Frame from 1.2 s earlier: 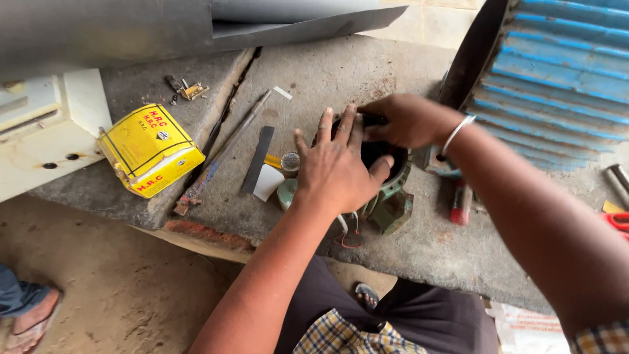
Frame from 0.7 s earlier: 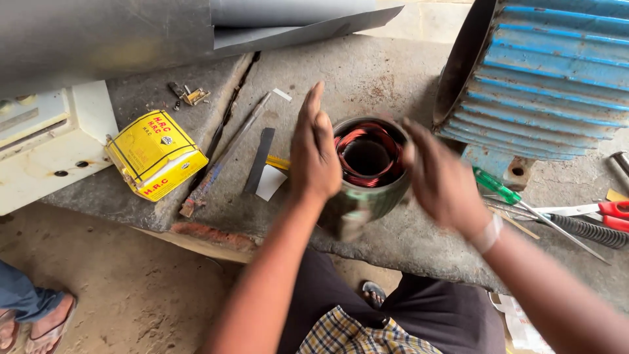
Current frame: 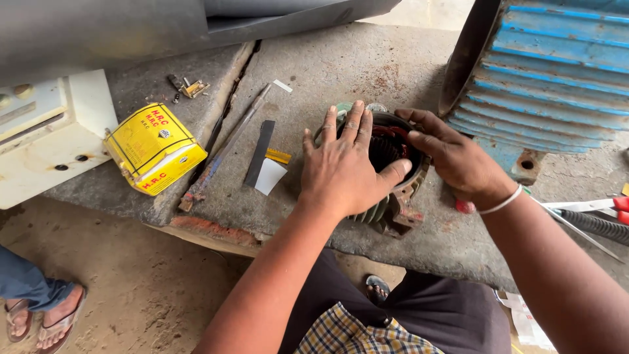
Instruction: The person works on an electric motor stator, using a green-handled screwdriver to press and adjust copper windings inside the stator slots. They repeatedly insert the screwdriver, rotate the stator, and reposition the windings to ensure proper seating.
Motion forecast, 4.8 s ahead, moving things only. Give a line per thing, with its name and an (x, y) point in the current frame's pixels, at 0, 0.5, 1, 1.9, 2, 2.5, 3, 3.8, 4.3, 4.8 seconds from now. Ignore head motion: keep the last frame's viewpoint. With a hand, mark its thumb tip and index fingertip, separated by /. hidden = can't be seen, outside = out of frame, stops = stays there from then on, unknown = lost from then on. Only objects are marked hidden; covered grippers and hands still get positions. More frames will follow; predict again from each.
left hand: (408, 165)/(365, 110) (406, 167)/(380, 111) (408, 168)/(379, 100) (405, 167)/(363, 104) (404, 169)/(363, 103) (402, 170)/(362, 104) (398, 172)/(362, 106) (395, 142)/(370, 87) (316, 110)/(325, 73) (397, 169)/(358, 120)
right hand: (412, 136)/(399, 116) (403, 142)/(401, 120) (387, 133)/(394, 77) (376, 127)/(373, 108) (377, 127)/(375, 112) (380, 126)/(382, 119) (391, 139)/(382, 111) (405, 107)/(386, 97) (449, 165)/(423, 134) (387, 126)/(382, 116)

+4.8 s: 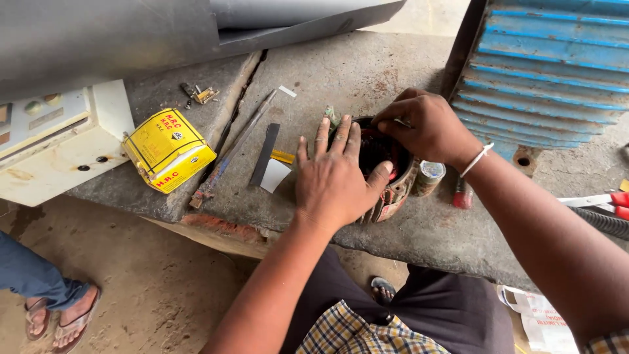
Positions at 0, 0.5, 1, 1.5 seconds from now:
left hand: (388, 165)/(352, 121) (385, 166)/(356, 124) (407, 180)/(400, 140) (423, 189)/(401, 154)
right hand: (379, 126)/(374, 117) (374, 128)/(365, 120) (401, 98)/(378, 81) (368, 127)/(353, 105)

